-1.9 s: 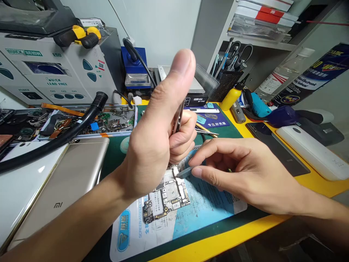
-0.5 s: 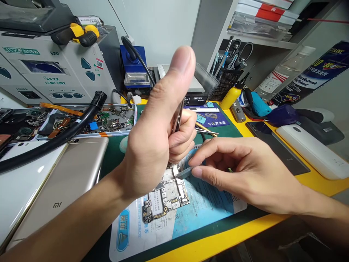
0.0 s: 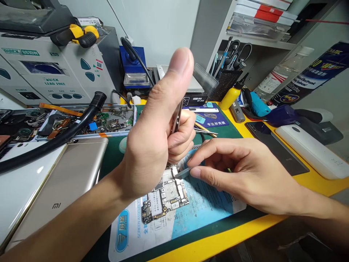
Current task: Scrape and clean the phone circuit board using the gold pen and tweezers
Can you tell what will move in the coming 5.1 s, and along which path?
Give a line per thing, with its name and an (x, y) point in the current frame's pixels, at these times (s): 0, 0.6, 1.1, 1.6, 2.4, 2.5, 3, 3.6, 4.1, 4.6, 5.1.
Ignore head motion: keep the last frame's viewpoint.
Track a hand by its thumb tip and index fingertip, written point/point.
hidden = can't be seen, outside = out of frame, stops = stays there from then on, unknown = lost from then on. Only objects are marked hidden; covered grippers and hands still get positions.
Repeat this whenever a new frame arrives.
left hand: (187, 64)/(173, 144) (195, 55)/(173, 144) (186, 50)/(174, 143) (191, 32)/(185, 113) (186, 51)/(165, 135) (187, 51)/(166, 136) (192, 55)/(171, 137) (193, 56)/(179, 142) (191, 51)/(176, 141) unknown
right hand: (186, 177)/(189, 173) (187, 177)/(189, 173) (186, 174)/(188, 172) (186, 176)/(189, 170) (187, 169)/(188, 170) (188, 167)/(188, 169) (189, 167)/(188, 169) (189, 168)/(188, 171) stops

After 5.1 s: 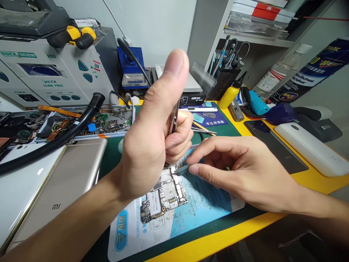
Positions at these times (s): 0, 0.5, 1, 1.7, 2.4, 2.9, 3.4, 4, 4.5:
left hand: (189, 55)/(169, 143) (183, 46)/(171, 143) (189, 55)/(174, 143) (185, 56)/(176, 140) (182, 61)/(171, 144) (193, 34)/(174, 137) unknown

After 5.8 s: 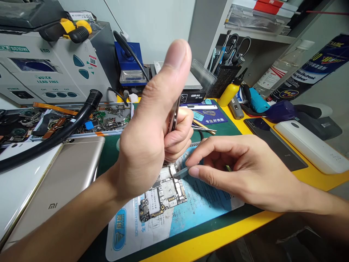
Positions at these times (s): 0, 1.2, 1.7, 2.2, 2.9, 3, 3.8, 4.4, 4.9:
metal tweezers: (174, 116) (175, 116) (175, 116) (175, 116) (175, 116) (174, 116) (168, 119) (167, 122) (162, 126)
flat gray scraper blade: (182, 173) (181, 169) (180, 167) (180, 167) (181, 167) (181, 167) (183, 163) (183, 164) (185, 171)
left hand: (167, 36)/(163, 141) (187, 49)/(168, 142) (190, 42)/(170, 142) (183, 55)/(166, 141) (185, 50)/(168, 144) (187, 46)/(171, 145) unknown
right hand: (187, 170)/(188, 173) (184, 175)/(187, 170) (185, 171)/(187, 168) (184, 173)/(186, 167) (186, 173)/(187, 168) (187, 173)/(188, 169) (186, 169)/(191, 162) (188, 162)/(192, 163) (186, 179)/(193, 169)

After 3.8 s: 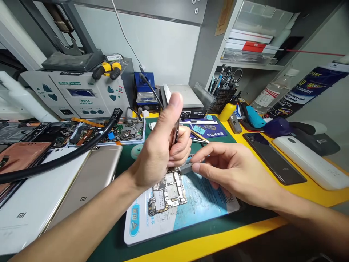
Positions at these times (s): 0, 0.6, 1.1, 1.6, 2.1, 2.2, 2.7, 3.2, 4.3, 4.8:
metal tweezers: (176, 135) (175, 137) (173, 140) (165, 135) (166, 129) (166, 129) (171, 129) (176, 128) (175, 124) (175, 124)
flat gray scraper blade: (186, 169) (186, 170) (187, 174) (181, 251) (175, 239) (175, 238) (182, 223) (189, 165) (185, 163) (185, 162)
left hand: (175, 82)/(169, 151) (176, 87)/(181, 153) (174, 86)/(195, 143) (163, 75)/(182, 121) (160, 82)/(169, 131) (160, 83)/(167, 133) (172, 90)/(171, 137) (180, 88)/(172, 141) (171, 70)/(170, 138) (175, 82)/(170, 136)
right hand: (188, 174)/(192, 168) (189, 168)/(193, 169) (187, 180)/(193, 174) (201, 239)/(195, 259) (199, 232)/(187, 255) (199, 232)/(186, 253) (201, 222)/(190, 241) (194, 159)/(192, 159) (189, 164)/(188, 164) (189, 161)/(188, 163)

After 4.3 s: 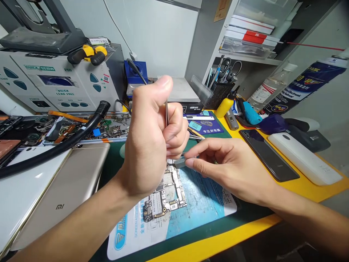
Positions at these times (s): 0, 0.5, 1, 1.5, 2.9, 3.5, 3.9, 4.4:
metal tweezers: (167, 119) (167, 118) (167, 118) (167, 118) (159, 115) stops
left hand: (162, 44)/(161, 136) (167, 63)/(161, 134) (175, 58)/(160, 132) (168, 71)/(160, 134) (163, 69)/(154, 130) (159, 75)/(154, 129) stops
right hand: (184, 163)/(183, 163) (184, 161)/(183, 162) (184, 161)/(183, 160) (183, 160)/(182, 159) (182, 164)/(183, 163) (182, 161)/(183, 160) (180, 159)/(182, 159) (180, 157)/(182, 158)

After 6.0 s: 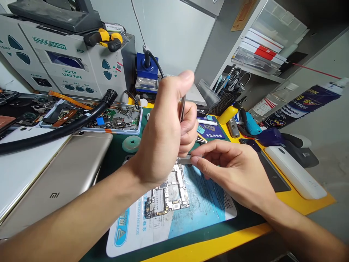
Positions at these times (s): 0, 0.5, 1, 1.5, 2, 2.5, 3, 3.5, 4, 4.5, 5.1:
flat gray scraper blade: (185, 160) (186, 160) (186, 164) (186, 165) (186, 167) (187, 169) (187, 167) (188, 168) stops
right hand: (191, 158)/(190, 159) (192, 159)/(188, 158) (200, 172)/(194, 173) (201, 173)/(198, 175) (201, 174)/(196, 177) (203, 174)/(197, 177) (204, 173)/(196, 175) (205, 173)/(197, 177) (204, 174)/(196, 178) (204, 177)/(198, 180) (203, 178)/(193, 173)

